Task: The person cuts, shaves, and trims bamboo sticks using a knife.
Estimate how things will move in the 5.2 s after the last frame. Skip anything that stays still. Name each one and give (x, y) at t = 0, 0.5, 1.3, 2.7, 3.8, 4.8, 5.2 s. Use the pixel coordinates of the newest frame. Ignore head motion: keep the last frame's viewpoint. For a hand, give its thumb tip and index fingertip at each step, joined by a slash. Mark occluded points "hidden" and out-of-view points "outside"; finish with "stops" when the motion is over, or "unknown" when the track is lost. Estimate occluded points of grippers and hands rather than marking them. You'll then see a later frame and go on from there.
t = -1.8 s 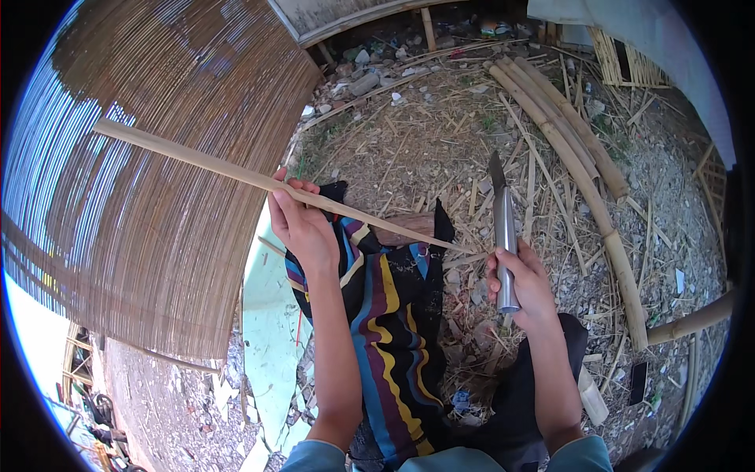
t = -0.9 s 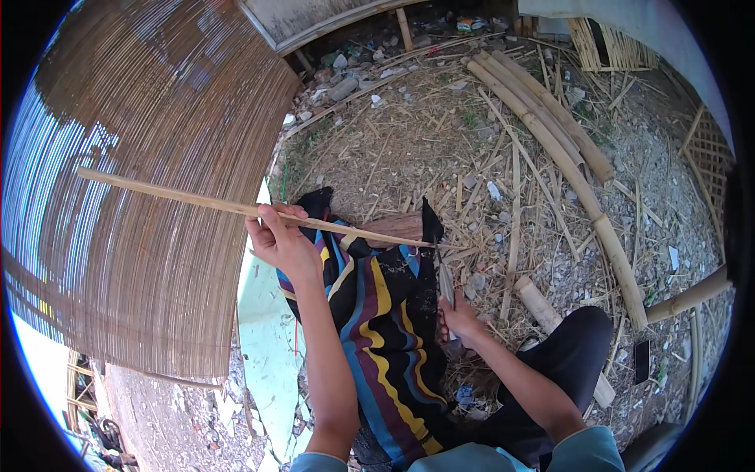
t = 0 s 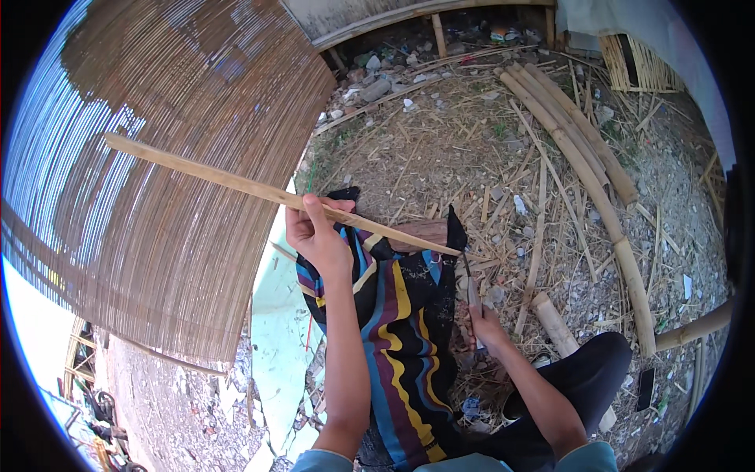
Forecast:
long flat bamboo strip: (289, 199) (295, 197) (310, 212) (308, 223) (311, 225) (319, 224) (320, 223)
metal-handled knife: (472, 293) (456, 278) (442, 278) (440, 278) (438, 273) (479, 293) (471, 316)
left hand: (307, 194)/(319, 199) (327, 195)/(337, 199) (318, 199)/(328, 207) (303, 211)/(321, 218) (303, 209)/(322, 217) (308, 211)/(322, 218) (295, 206)/(311, 214)
right hand: (467, 303)/(466, 311) (461, 299)/(456, 309) (450, 306)/(452, 311) (447, 299)/(443, 311) (447, 297)/(450, 300) (474, 304)/(473, 320) (470, 324)/(468, 341)

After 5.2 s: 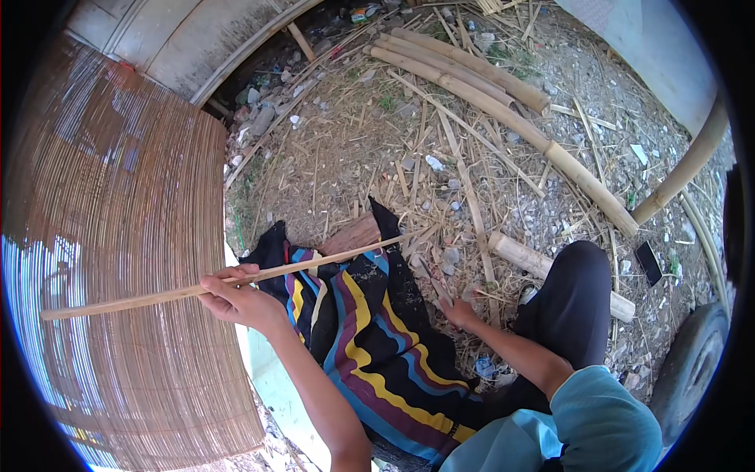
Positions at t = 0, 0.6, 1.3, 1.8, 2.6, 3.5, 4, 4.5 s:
long flat bamboo strip: (234, 281) (280, 275) (270, 267) (247, 292) (289, 302) (294, 303) (296, 298) (280, 300)
metal-handled knife: (439, 287) (433, 253) (449, 246) (469, 246) (493, 273) (349, 316) (438, 318) (436, 319)
left hand: (204, 277)/(224, 275) (194, 294)/(225, 295) (188, 278)/(212, 281) (161, 299)/(175, 294) (176, 289)/(205, 278) (189, 291)/(234, 301) (187, 286)/(236, 292) (179, 280)/(225, 292)
right hand: (441, 295)/(449, 310) (435, 262)/(445, 268) (447, 252)/(455, 265) (474, 254)/(469, 272) (499, 279)/(487, 296) (380, 365)/(386, 363) (444, 344)/(438, 353) (445, 342)/(444, 348)

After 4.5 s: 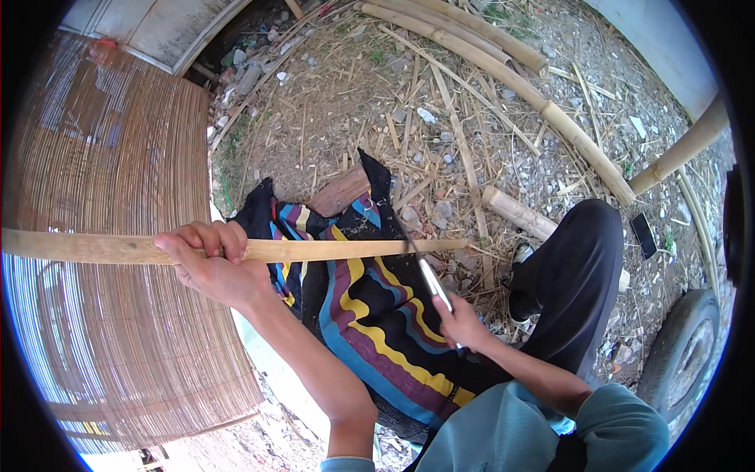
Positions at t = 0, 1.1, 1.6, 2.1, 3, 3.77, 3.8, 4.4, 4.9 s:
long flat bamboo strip: (260, 250) (266, 250) (271, 245) (268, 246) (275, 255) stops
metal-handled knife: (427, 274) (457, 266) (358, 258) (360, 271) (426, 260) (470, 264) (479, 270) (419, 261) (444, 257)
left hand: (151, 234)/(200, 244) (152, 238)/(194, 242) (150, 234)/(191, 239) (150, 235)/(189, 239) (148, 247)/(186, 249) (150, 249)/(187, 252) (150, 248)/(187, 251) (150, 239)/(188, 242) (148, 247)/(187, 252)
right hand: (437, 298)/(436, 305) (456, 276)/(454, 290) (387, 303)/(395, 279) (385, 304)/(394, 291) (427, 279)/(433, 282) (452, 273)/(460, 274) (462, 275)/(468, 276) (428, 280)/(436, 278) (447, 273)/(455, 275)

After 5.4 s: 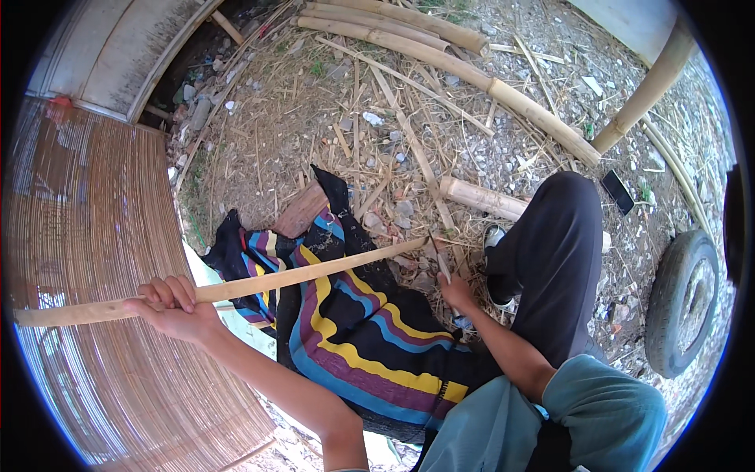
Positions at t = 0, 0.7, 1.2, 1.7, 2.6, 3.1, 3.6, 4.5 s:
long flat bamboo strip: (231, 289) (235, 288) (238, 284) (206, 275) (214, 282) (227, 284) (220, 280) (180, 198)
metal-handled knife: (441, 262) (437, 254) (449, 255) (427, 248) (411, 268) (433, 269) (363, 319) (444, 242)
left hand: (122, 306)/(156, 301) (122, 299)/(154, 297) (125, 297)/(158, 293) (136, 292)/(153, 277) (134, 311)/(163, 280) (135, 318)/(162, 286) (135, 311)/(163, 279) (261, 196)/(249, 188)
right hand: (438, 271)/(447, 281) (436, 264)/(443, 273) (448, 262)/(450, 273) (427, 261)/(428, 271) (414, 285)/(421, 290) (427, 283)/(432, 288) (376, 329)/(385, 322) (462, 259)/(474, 259)

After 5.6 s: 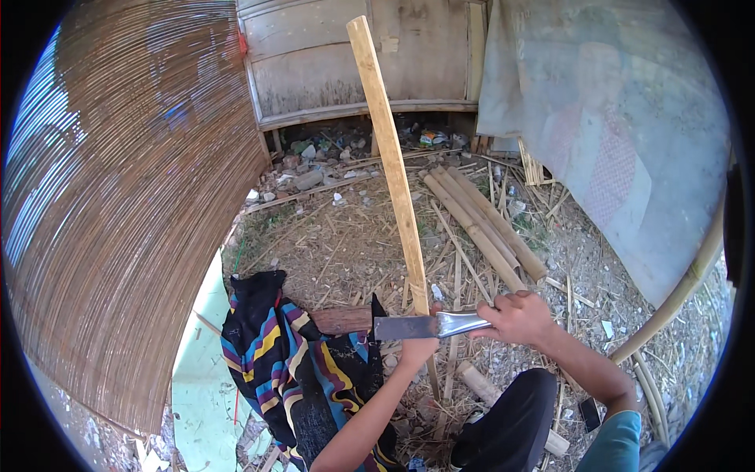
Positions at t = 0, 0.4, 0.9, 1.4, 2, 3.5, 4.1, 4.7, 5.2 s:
long flat bamboo strip: (408, 230) (429, 235) (441, 249) (460, 271) (474, 251) (456, 255) (496, 293) (450, 272) (447, 288)
metal-handled knife: (439, 324) (461, 277) (459, 304) (490, 206) (486, 283) (486, 286) (554, 94) (470, 312) (498, 198)
left hand: (440, 312)/(438, 315) (447, 307)/(447, 313) (449, 309)/(449, 316) (462, 323)/(458, 327) (466, 329)/(455, 350) (439, 305)/(460, 314) (463, 334)/(469, 348) (439, 311)/(450, 328) (450, 318)/(456, 325)
right hand: (475, 331)/(491, 310) (502, 275)/(523, 252) (497, 310)/(518, 285) (521, 233)/(541, 216) (508, 294)/(508, 270) (483, 304)/(504, 274) (547, 110)/(566, 125) (464, 327)/(485, 298) (505, 210)/(527, 196)

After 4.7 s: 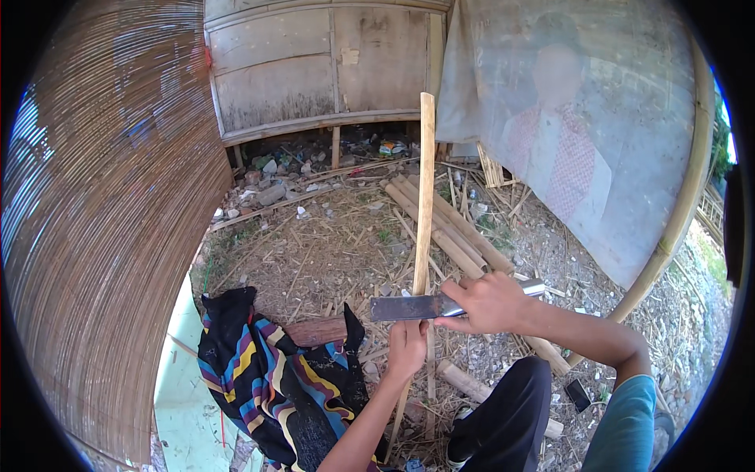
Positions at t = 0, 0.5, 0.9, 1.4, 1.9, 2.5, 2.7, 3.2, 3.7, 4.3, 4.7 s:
long flat bamboo strip: (421, 271) (420, 286) (429, 279) (424, 275) (418, 279) (402, 269) (407, 273) (395, 274) (224, 320) (272, 317) (293, 349)
metal-handled knife: (446, 306) (463, 197) (503, 168) (450, 309) (515, 165) (428, 310) (440, 220) (477, 187) (439, 315) (413, 325) (412, 338)
left hand: (415, 309)/(427, 325) (426, 314)/(433, 321) (423, 315)/(429, 321) (426, 314)/(423, 313) (415, 308)/(424, 314) (392, 304)/(405, 313) (392, 304)/(407, 323) (381, 294)/(400, 315) (223, 334)/(284, 320) (218, 314)/(250, 304) (126, 354)/(150, 317)
right hand: (442, 320)/(458, 291) (471, 207)/(490, 193) (504, 180)/(518, 176) (442, 319)/(463, 291) (513, 169)/(521, 178) (423, 325)/(440, 295) (442, 221)/(463, 206) (482, 191)/(489, 193) (443, 320)/(451, 319) (417, 333)/(426, 332) (402, 332)/(404, 333)

